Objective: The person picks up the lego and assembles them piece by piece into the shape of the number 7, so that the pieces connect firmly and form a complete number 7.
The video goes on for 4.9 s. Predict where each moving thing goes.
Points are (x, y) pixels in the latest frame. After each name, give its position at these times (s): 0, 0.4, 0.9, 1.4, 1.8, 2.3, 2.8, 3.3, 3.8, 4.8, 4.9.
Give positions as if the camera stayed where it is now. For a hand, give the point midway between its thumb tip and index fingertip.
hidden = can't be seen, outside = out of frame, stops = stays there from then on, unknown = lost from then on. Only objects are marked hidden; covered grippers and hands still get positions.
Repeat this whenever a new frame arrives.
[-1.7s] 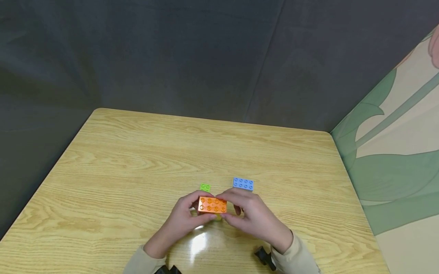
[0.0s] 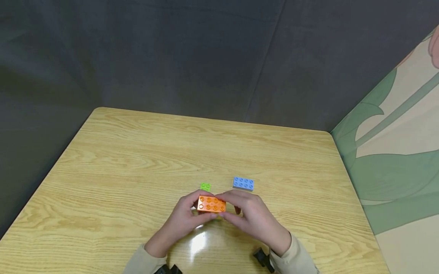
left hand: (222, 208) (221, 208) (222, 209) (222, 209) (222, 209) (222, 208) (223, 209) (222, 209) (221, 210) (207, 189) (208, 188)

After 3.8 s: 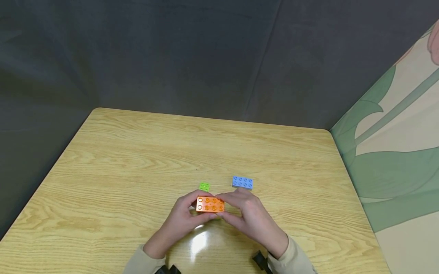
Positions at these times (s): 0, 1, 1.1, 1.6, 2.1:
left hand: (219, 209) (206, 188) (207, 187) (210, 187) unknown

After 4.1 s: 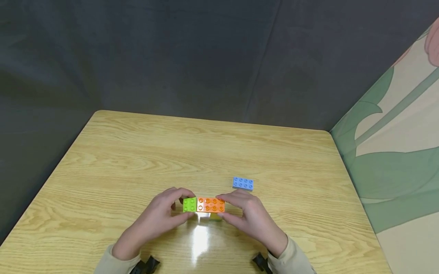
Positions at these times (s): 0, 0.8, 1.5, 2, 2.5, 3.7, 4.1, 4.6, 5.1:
right hand: (221, 207) (221, 207) (221, 206) (221, 206) (221, 206) (252, 184) stops

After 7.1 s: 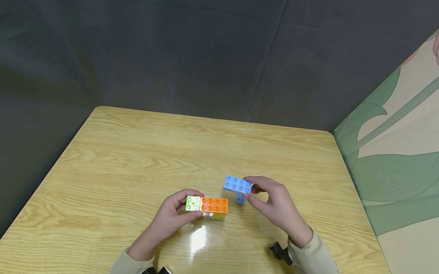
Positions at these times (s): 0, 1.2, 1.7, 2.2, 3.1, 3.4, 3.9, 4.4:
blue 2x4 brick: (237, 185) (210, 198) (202, 200) stops
left hand: (207, 206) (207, 205) (207, 206) (207, 205) (208, 206) (208, 207) (203, 198) (202, 197)
right hand: (248, 188) (220, 200) (214, 202) (212, 203) stops

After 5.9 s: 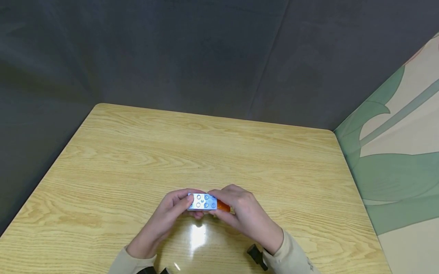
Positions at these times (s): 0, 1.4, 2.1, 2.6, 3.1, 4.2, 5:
right hand: (212, 204) (232, 197) (243, 192) (246, 192) stops

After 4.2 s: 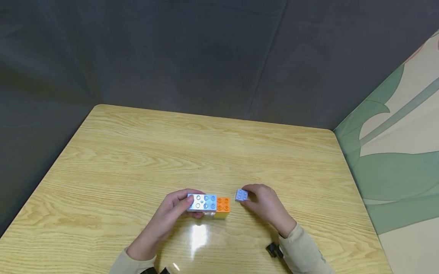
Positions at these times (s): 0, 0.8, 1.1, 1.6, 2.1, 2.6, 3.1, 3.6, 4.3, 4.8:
blue 2x2 brick: (241, 196) (241, 194) (241, 193) (240, 192) (240, 193) (237, 195) (231, 200) (227, 202) stops
right hand: (246, 197) (246, 194) (247, 194) (244, 194) (244, 194) (241, 197) (235, 201) (231, 203) stops

